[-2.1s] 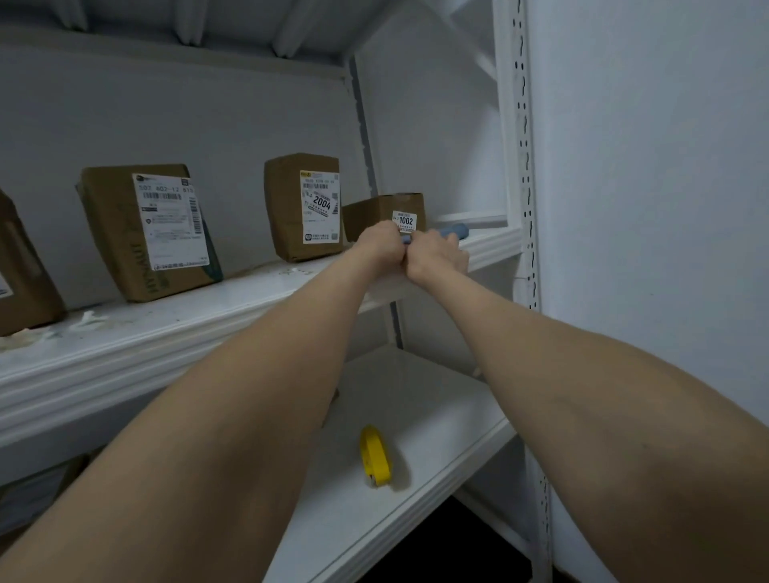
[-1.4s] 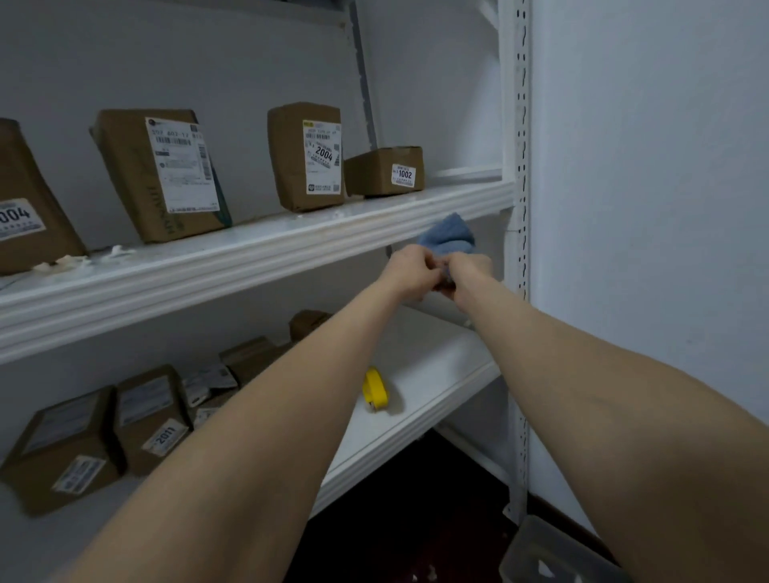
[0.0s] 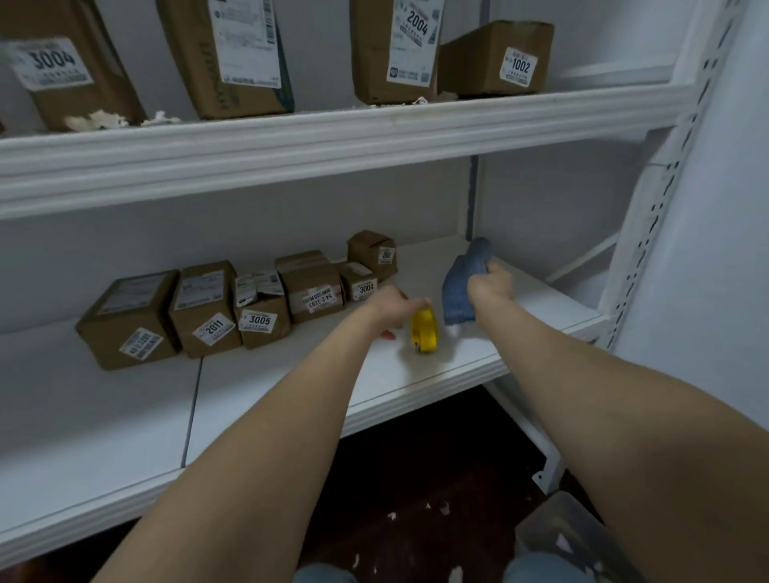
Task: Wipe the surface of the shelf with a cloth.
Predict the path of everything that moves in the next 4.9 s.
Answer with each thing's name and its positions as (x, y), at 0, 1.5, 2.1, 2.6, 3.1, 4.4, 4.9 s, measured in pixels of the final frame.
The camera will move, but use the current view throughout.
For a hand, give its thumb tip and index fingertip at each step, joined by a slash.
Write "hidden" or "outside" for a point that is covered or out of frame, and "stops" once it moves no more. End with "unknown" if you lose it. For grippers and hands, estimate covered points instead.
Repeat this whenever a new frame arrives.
blue cloth: (464, 281) (516, 295) (523, 297) (441, 322) (435, 307) (431, 283) (431, 258)
yellow scrub brush: (424, 329) (426, 297) (425, 296) (434, 281) (543, 287) (541, 295) (541, 295)
left hand: (430, 296)/(407, 304) (421, 282)/(416, 281) (420, 281)/(415, 280) (426, 271)/(431, 273) (539, 291)/(551, 286) (430, 301)/(430, 299) (425, 274)/(426, 267)
right hand: (474, 275)/(474, 269) (500, 313)/(499, 316) (502, 312)/(501, 306) (448, 284)/(444, 294) (546, 277)/(536, 291) unknown

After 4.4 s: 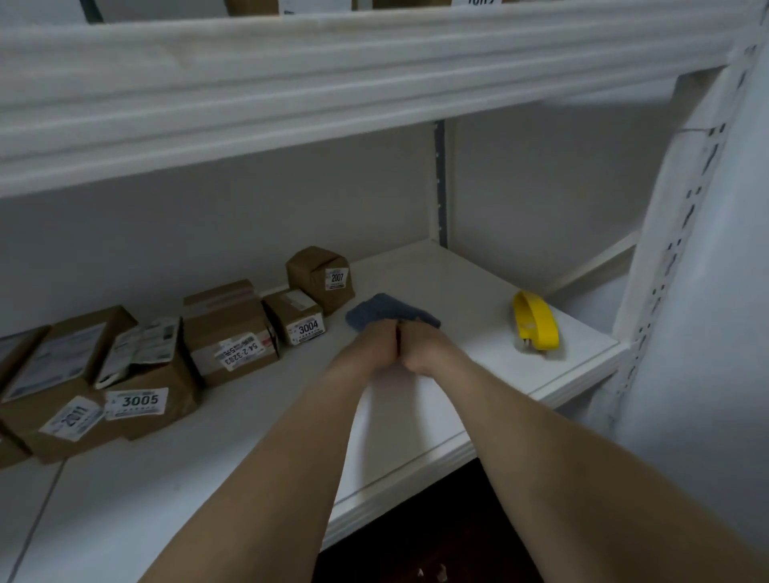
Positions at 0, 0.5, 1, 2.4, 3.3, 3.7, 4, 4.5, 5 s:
blue cloth: (390, 314) (392, 277) (379, 296) (373, 373) (280, 391) (351, 349) (298, 361) (272, 447) (330, 400)
left hand: (392, 336)/(394, 331) (388, 297)/(390, 286) (388, 316)/(383, 318) (386, 401)/(384, 395) (278, 431)/(291, 414) (364, 385)/(370, 367) (283, 393)/(288, 386) (261, 446)/(264, 430) (296, 357)/(302, 340)

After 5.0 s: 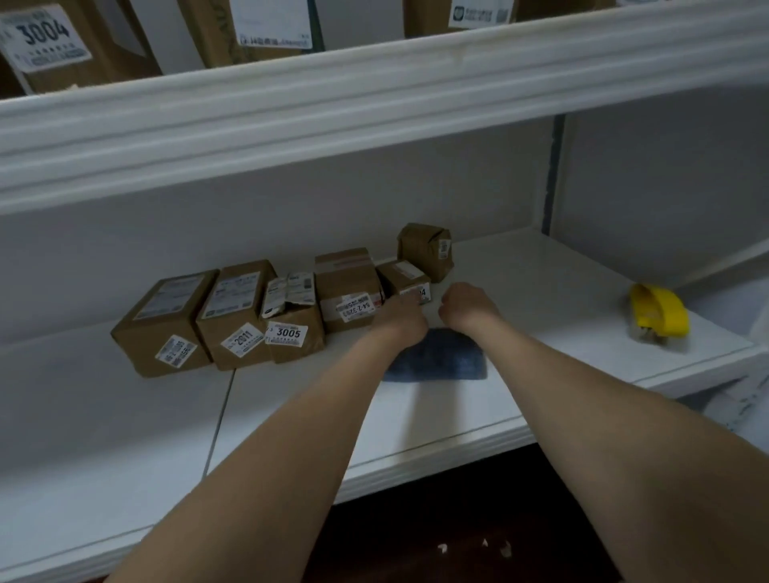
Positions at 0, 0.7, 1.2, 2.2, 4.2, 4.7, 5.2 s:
blue cloth: (435, 357) (435, 357) (435, 357) (435, 357) (425, 269) (422, 311) (360, 341)
small cube-shaped cardboard box: (425, 250) (423, 244) (450, 239) (546, 251) (579, 263) stops
small flat cardboard box labeled 3004: (405, 281) (404, 279) (407, 282) (500, 286) (521, 290) stops
left hand: (416, 314)/(419, 302) (426, 272)/(416, 268) (415, 283)/(416, 271) (501, 300)/(505, 285) (418, 283)/(413, 282) (416, 340)/(410, 333) (335, 379)/(330, 377)
right hand: (445, 303)/(449, 299) (428, 250)/(438, 219) (443, 248)/(440, 229) (519, 260)/(543, 232) (429, 293)/(430, 287) (433, 339)/(432, 334) (363, 380)/(361, 357)

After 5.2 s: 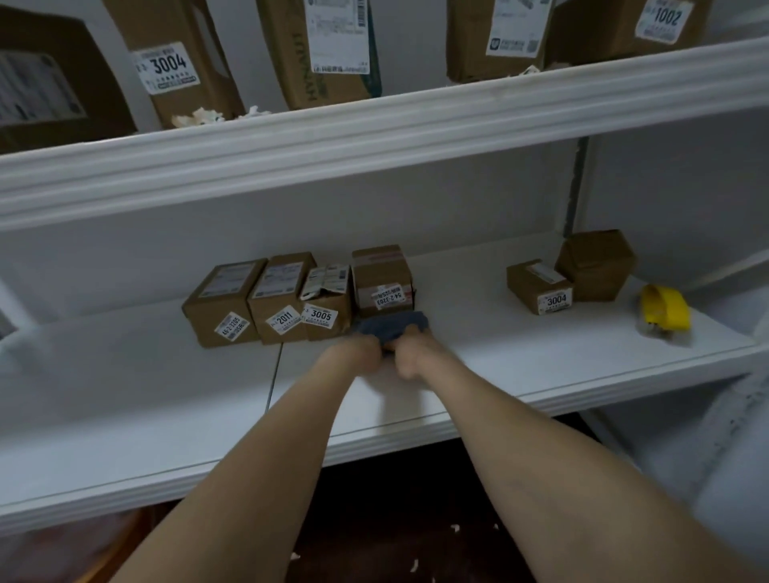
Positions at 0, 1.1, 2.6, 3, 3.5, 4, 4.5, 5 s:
blue cloth: (392, 326) (321, 359) (350, 350) (433, 355) stops
taped cardboard box labeled 54-2-3203: (382, 280) (382, 280) (382, 280) (382, 280) (383, 270) (481, 273) (489, 277) (504, 281)
left hand: (372, 355)/(366, 355) (317, 393)/(308, 365) (347, 374)/(337, 369) (410, 342)/(416, 329) (392, 282)/(364, 275) (492, 288)/(483, 280) (449, 296)/(429, 281) (321, 296)/(293, 293)
right hand: (394, 359)/(392, 340) (312, 381)/(316, 373) (341, 378)/(366, 345) (433, 342)/(442, 336) (390, 267)/(393, 281) (496, 262)/(511, 273) (473, 276)/(477, 274) (347, 291)/(353, 289)

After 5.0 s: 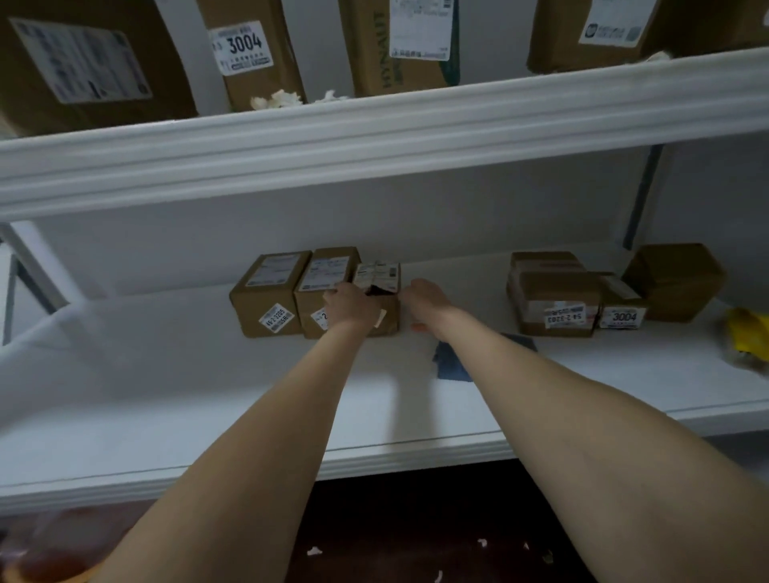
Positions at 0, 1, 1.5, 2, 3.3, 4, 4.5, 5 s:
blue cloth: (469, 359) (469, 359) (469, 347) (410, 358) (407, 356) (386, 342) stops
crumpled cardboard box labeled 3005: (377, 296) (506, 285) (500, 292) stops
left hand: (373, 294)/(343, 289) (512, 311)/(517, 292) (486, 371)/(480, 357) (379, 332)/(375, 332) (390, 322)/(384, 323) (469, 324)/(466, 330) (673, 396)/(687, 394) outside
right hand: (400, 291)/(405, 290) (531, 283)/(522, 292) (474, 377)/(474, 364) (406, 325)/(401, 327) (385, 307)/(387, 309) (476, 334)/(469, 326) (674, 397)/(660, 385) outside

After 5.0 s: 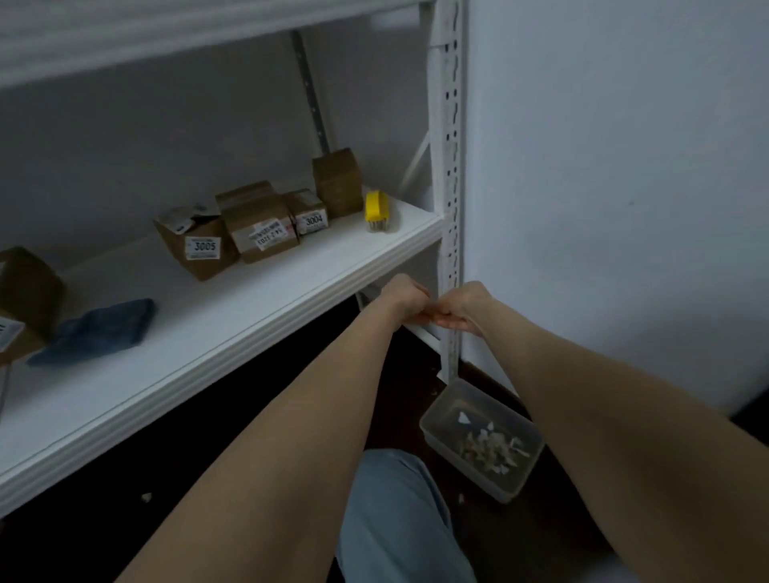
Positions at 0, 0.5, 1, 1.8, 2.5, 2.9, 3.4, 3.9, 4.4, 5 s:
blue cloth: (99, 333) (99, 333) (99, 333) (108, 325) (128, 283) (125, 283) (135, 340) (179, 341) (189, 352) (233, 295)
left hand: (437, 311)/(432, 305) (452, 341)/(450, 334) (413, 322)/(420, 316) (97, 344)/(101, 339) (86, 298)/(90, 300) (78, 299)/(79, 300) (77, 354)/(60, 361) (124, 352)/(124, 353) (113, 368)/(112, 365) (214, 323)/(223, 317)
right hand: (428, 312)/(437, 314) (503, 366)/(508, 365) (466, 322)/(456, 304) (129, 327)/(126, 303) (116, 297)/(125, 288) (111, 294)/(131, 287) (119, 339)/(129, 329) (169, 350)/(173, 341) (135, 379)/(148, 361) (228, 307)/(241, 288)

